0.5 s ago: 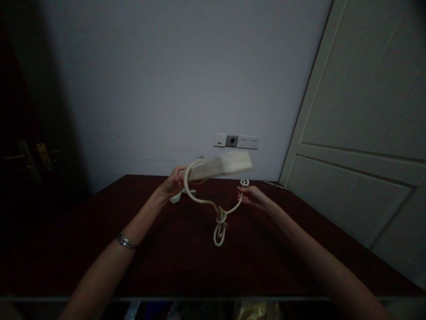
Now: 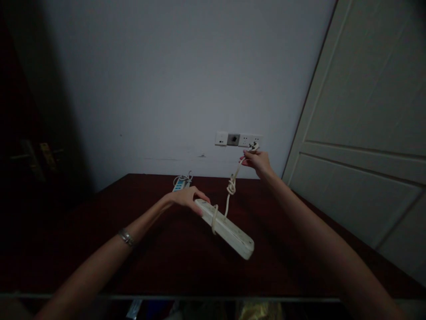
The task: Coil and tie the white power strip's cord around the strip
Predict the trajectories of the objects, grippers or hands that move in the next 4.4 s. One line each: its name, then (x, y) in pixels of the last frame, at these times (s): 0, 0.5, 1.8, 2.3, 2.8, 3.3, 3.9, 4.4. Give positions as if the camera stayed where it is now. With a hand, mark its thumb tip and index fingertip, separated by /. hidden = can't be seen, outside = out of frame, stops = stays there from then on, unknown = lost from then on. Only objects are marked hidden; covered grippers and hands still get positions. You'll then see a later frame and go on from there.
white power strip with cord and plug: (223, 227) (218, 202) (215, 203) (213, 201) (212, 205) stops
left hand: (201, 217)/(210, 207) (210, 207)/(205, 195) (209, 214)/(208, 201) (209, 213)/(209, 200) (206, 203)/(207, 200) (205, 200)/(206, 200) stops
right hand: (243, 151)/(244, 154) (229, 163)/(229, 167) (225, 186)/(224, 172) (221, 220)/(201, 215) (221, 203)/(214, 191) (218, 207)/(210, 197) (218, 194)/(213, 192) (221, 184)/(217, 191)

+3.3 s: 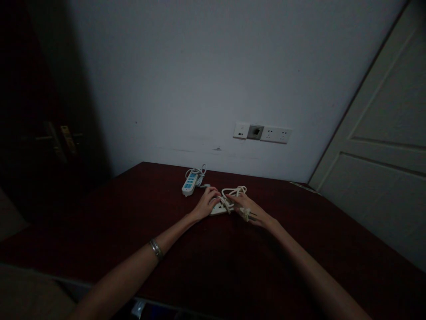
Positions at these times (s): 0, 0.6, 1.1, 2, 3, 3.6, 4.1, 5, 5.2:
left hand: (220, 199)/(221, 199) (221, 198)/(222, 196) (219, 195)/(220, 197) (222, 195)/(222, 196) (223, 198)/(223, 198) (223, 199)/(224, 200) (226, 199)/(226, 201) (225, 191)/(225, 193) (225, 191)/(225, 193)
right hand: (234, 209)/(226, 196) (236, 194)/(230, 190) (239, 183)/(234, 190) (236, 197)/(228, 192) (239, 184)/(236, 186) (233, 187)/(234, 187) (232, 188)/(234, 186) (234, 196)/(235, 185) (234, 195)/(237, 183)

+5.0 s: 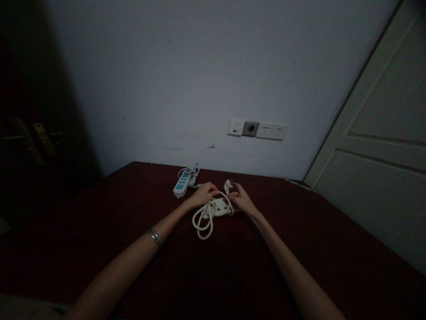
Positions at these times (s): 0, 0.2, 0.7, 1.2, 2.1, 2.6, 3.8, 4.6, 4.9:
white power strip with cord and plug: (218, 207) (219, 207) (219, 208) (218, 208) (219, 209) (217, 208) (218, 206) (222, 201) (235, 185)
left hand: (218, 192)/(218, 194) (218, 193)/(218, 195) (218, 192)/(218, 194) (219, 191)/(220, 192) (225, 202)/(220, 207) (217, 195)/(214, 200) (201, 176)/(204, 182) (232, 168)/(231, 170) (227, 169)/(230, 170)
right hand: (227, 197)/(229, 185) (227, 196)/(231, 183) (229, 196)/(227, 189) (224, 199)/(225, 200) (223, 198)/(225, 201) (221, 202)/(228, 203) (225, 216)/(223, 198) (218, 206)/(228, 197) (226, 195)/(240, 190)

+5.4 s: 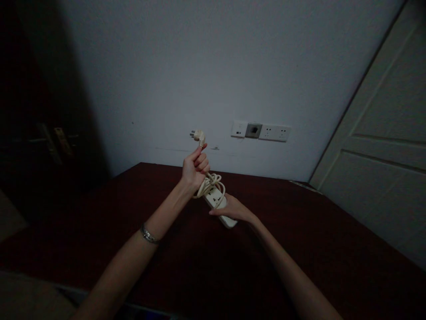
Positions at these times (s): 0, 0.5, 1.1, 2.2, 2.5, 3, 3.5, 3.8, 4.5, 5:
white power strip with cord and plug: (219, 204) (222, 200) (240, 184) (229, 186) (231, 182) (231, 181) (229, 181) (233, 183) (244, 181) (235, 186)
left hand: (201, 148)/(207, 145) (204, 148)/(212, 144) (215, 162)/(219, 161) (214, 198)/(212, 200) (217, 193)/(218, 193) (223, 188)/(221, 178) (220, 189)/(219, 181) (219, 169)/(214, 180) (203, 159)/(202, 166) (201, 159)/(199, 163)
right hand: (212, 213)/(214, 200) (217, 202)/(215, 201) (238, 186)/(237, 184) (228, 190)/(233, 180) (227, 189)/(236, 179) (227, 190)/(237, 178) (225, 192)/(234, 178) (231, 190)/(236, 181) (245, 181)/(240, 180) (235, 187)/(234, 184)

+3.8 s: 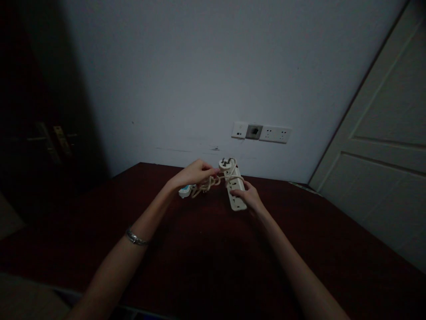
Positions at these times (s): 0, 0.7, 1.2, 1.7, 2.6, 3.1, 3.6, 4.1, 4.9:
white power strip with cord and plug: (234, 185) (245, 183) (236, 187) (235, 193) (207, 220) (212, 213) (215, 204) (231, 181) (235, 184)
left hand: (221, 171)/(215, 181) (203, 160)/(203, 167) (202, 160)/(200, 164) (235, 189)/(230, 196) (212, 159)/(205, 163) (207, 173)/(204, 171) unknown
right hand: (232, 191)/(237, 182) (246, 183)/(241, 181) (236, 188)/(235, 186) (233, 190)/(236, 186) (216, 231)/(204, 211) (219, 222)/(208, 208) (223, 214)/(218, 203) (234, 189)/(233, 171) (234, 188)/(236, 174)

